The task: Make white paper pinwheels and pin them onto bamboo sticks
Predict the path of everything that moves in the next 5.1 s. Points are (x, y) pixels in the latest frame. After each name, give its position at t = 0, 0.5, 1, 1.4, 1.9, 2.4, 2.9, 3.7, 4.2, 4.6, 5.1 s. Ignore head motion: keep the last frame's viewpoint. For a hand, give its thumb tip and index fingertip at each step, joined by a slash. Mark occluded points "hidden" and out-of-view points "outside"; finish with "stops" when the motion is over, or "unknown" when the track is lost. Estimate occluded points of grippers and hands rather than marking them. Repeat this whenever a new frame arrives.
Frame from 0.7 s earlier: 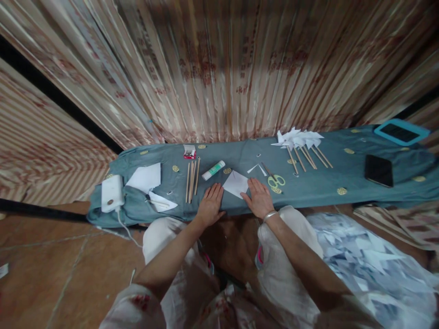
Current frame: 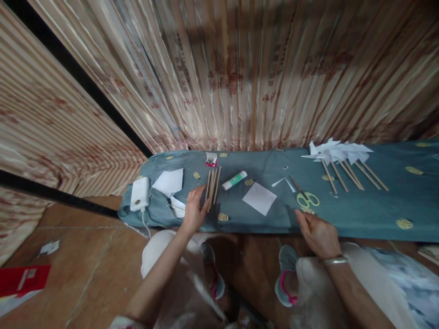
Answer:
green and white glue stick: (235, 180) (235, 180) (235, 180) (236, 179) (246, 178) (287, 185) (289, 189) (291, 184) (285, 186) (280, 184) (273, 184)
white glue stick cap: (226, 186) (226, 186) (226, 186) (226, 185) (234, 184) (245, 190) (233, 180) stops
left hand: (209, 198)/(208, 187) (206, 175)/(209, 171) (220, 179)/(223, 180) (231, 188)/(228, 179) (239, 185)/(239, 189) (251, 192)/(250, 192) (232, 185)/(237, 176) (265, 223)/(268, 204) stops
right hand: (294, 214)/(297, 223) (281, 202)/(281, 214) (273, 195)/(275, 207) (268, 191)/(268, 202) (255, 191)/(254, 195) (286, 180)/(280, 185) (286, 186)/(291, 188) (284, 179)/(285, 180) (280, 187)/(280, 186) (271, 184)/(272, 187) (264, 188)/(268, 189)

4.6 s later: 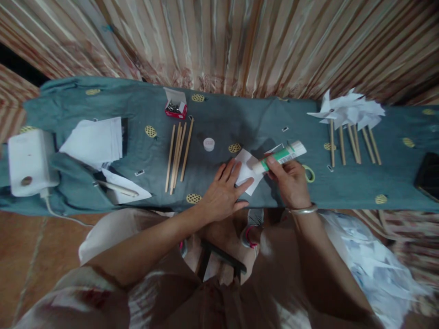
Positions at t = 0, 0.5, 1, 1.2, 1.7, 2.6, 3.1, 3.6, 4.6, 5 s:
green and white glue stick: (279, 158) (268, 157) (265, 157) (262, 156) (259, 157) (267, 157) (264, 152) (260, 156) (264, 156) (299, 151)
right hand: (268, 159)/(266, 161) (254, 162)/(258, 163) (250, 162)/(257, 164) (248, 162)/(257, 166) (244, 166)/(253, 168) (251, 164)/(260, 167) (248, 159)/(256, 162) (245, 164)/(253, 167) (249, 165)/(258, 167) (297, 143)/(290, 151)

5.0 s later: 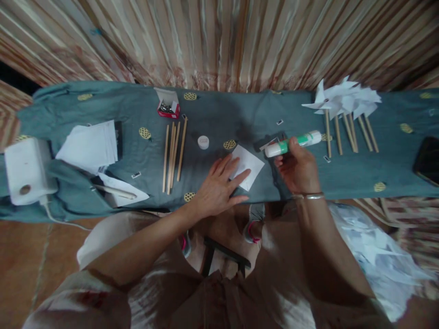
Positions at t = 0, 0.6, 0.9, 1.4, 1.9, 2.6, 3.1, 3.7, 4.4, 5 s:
green and white glue stick: (293, 143) (283, 142) (268, 145) (261, 146) (250, 150) (205, 145) stops
white glue stick cap: (203, 142) (203, 144) (222, 146) (228, 149) (227, 154) (205, 157) (192, 158) stops
left hand: (247, 199)/(249, 170) (204, 149)/(207, 139) (224, 153)/(219, 142) (229, 158)/(225, 146) (230, 163)/(223, 152) (201, 156)/(198, 148) (238, 185)/(238, 182) (236, 182)/(239, 181) (238, 182)/(243, 178) (238, 181)/(243, 178)
right hand: (290, 135)/(284, 144) (285, 136)/(275, 145) (271, 139)/(267, 144) (265, 142)/(258, 144) (254, 144)/(247, 152) (244, 144)/(243, 142) (256, 172)/(246, 170) (249, 179)/(246, 175) (245, 175)/(246, 176) (247, 174)/(247, 176)

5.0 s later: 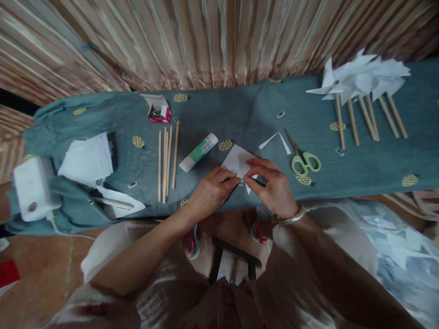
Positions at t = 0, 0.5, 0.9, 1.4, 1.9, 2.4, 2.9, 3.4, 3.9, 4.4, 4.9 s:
white paper pinwheel square: (239, 164) (239, 164) (238, 164) (238, 164) (242, 168) (244, 169) (244, 169) (246, 168) (247, 179) (248, 179) (243, 178)
left hand: (236, 185)/(241, 182) (235, 186)/(241, 181) (235, 186)/(241, 181) (235, 185)/(240, 181) (234, 185)/(241, 180) (230, 183)/(238, 176) (230, 180)/(238, 174) (229, 175)/(236, 169) (225, 183)/(238, 175) (241, 195)/(246, 186) (243, 196)/(238, 196)
right hand: (245, 177)/(245, 179) (248, 176)/(239, 173) (250, 178)/(237, 175) (250, 180)/(236, 175) (259, 163)/(251, 149) (259, 162)/(255, 152) (261, 163)/(257, 159) (265, 161)/(263, 157) (263, 178)/(263, 174) (264, 179)/(265, 175) (265, 182)/(253, 179)

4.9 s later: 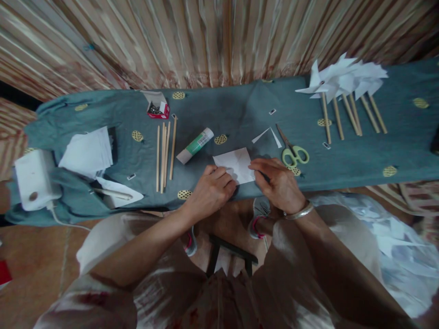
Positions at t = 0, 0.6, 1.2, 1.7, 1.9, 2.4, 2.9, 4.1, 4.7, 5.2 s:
left hand: (237, 186)/(233, 187) (231, 189)/(229, 190) (235, 194)/(239, 189) (237, 195)/(239, 191) (237, 195)/(239, 191) stops
right hand: (257, 172)/(246, 170) (249, 183)/(247, 181) (247, 179)/(246, 183) (246, 179)/(245, 182) (246, 179)/(245, 182) (245, 178)/(245, 181) (245, 177)/(246, 181) (244, 178)/(244, 183) (245, 178)/(243, 180) (244, 181)/(237, 178)

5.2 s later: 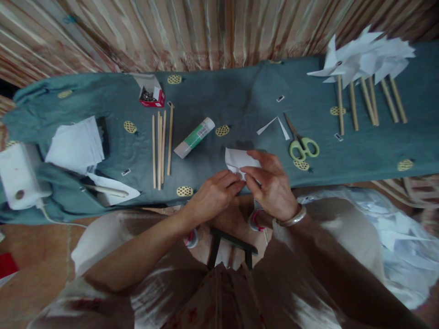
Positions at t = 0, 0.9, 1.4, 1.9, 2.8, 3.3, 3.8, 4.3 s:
left hand: (237, 189)/(244, 187) (241, 186)/(246, 180) (220, 166)/(226, 162) (240, 181)/(236, 181) (235, 190)/(235, 188) (238, 190)/(247, 181) (240, 189)/(244, 184) (240, 189)/(243, 186)
right hand: (248, 176)/(240, 173) (260, 158)/(251, 147) (257, 163)/(251, 158) (261, 163)/(253, 157) (250, 183)/(248, 182) (249, 175)/(248, 177) stops

